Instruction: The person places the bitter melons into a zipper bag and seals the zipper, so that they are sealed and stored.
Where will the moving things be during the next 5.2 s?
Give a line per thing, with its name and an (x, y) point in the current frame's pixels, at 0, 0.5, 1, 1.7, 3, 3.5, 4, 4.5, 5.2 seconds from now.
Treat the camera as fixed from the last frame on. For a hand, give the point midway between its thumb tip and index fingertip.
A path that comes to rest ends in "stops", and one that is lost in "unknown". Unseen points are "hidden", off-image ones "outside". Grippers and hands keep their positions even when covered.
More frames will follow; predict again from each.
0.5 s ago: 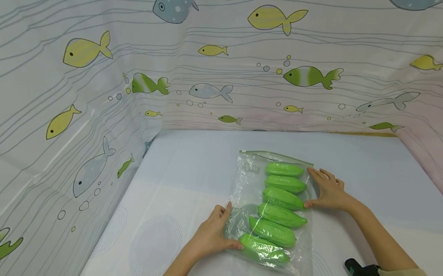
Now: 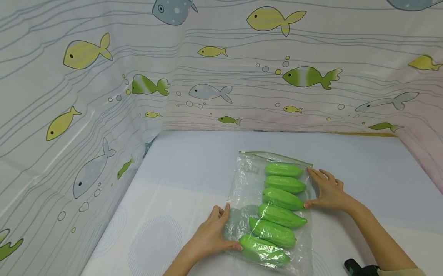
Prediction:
left hand: (231, 226) (229, 217) (231, 205) (231, 190) (236, 167) (239, 161) (239, 155) (238, 151) (240, 151)
right hand: (303, 187) (303, 188) (303, 188) (304, 187) (303, 180) (303, 173) (304, 167) (307, 159) (305, 161)

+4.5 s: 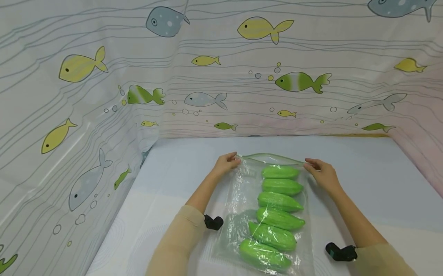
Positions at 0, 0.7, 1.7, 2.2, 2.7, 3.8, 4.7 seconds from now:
clear zipper bag of green bitter melons: (267, 214) (267, 215) (265, 215) (266, 210) (267, 209) (273, 214) (275, 220)
left hand: (235, 156) (237, 157) (231, 156) (225, 150) (220, 149) (215, 157) (222, 167)
right hand: (303, 162) (301, 165) (304, 164) (312, 156) (322, 153) (351, 165) (357, 170)

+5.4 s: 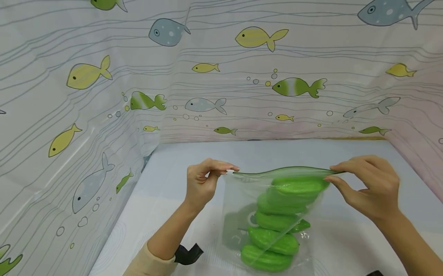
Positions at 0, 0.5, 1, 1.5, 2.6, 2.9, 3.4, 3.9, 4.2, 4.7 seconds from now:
clear zipper bag of green bitter melons: (271, 219) (265, 223) stops
left hand: (225, 168) (235, 166) (239, 166) (242, 166) (229, 164) (219, 162) (215, 162) (212, 163) stops
right hand: (330, 172) (275, 174) (246, 175) (250, 174) (261, 175) (268, 173) (280, 172) (286, 171) (288, 172) (293, 172)

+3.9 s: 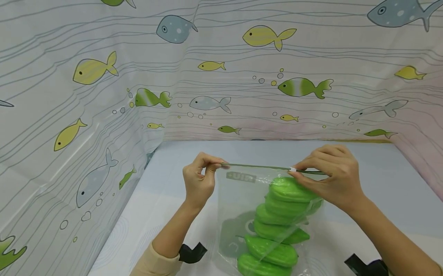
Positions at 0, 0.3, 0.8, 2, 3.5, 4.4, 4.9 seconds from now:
left hand: (217, 161) (217, 162) (215, 161) (209, 159) (203, 160) stops
right hand: (293, 171) (295, 172) (300, 172) (314, 172) (327, 173) stops

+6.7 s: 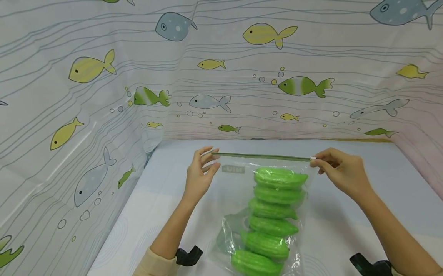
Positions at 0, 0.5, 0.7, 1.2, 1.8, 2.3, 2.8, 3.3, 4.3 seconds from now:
clear zipper bag of green bitter melons: (262, 213) (262, 214) (263, 211) (268, 204) (270, 205) (272, 206) (272, 206) (272, 205) (273, 190)
left hand: (212, 156) (217, 167) (224, 176) (243, 212) (249, 222) (248, 215) (246, 216) (243, 214) unknown
right hand: (312, 164) (308, 161) (306, 161) (303, 156) (301, 157) (311, 165) (319, 168) (298, 205) (294, 184)

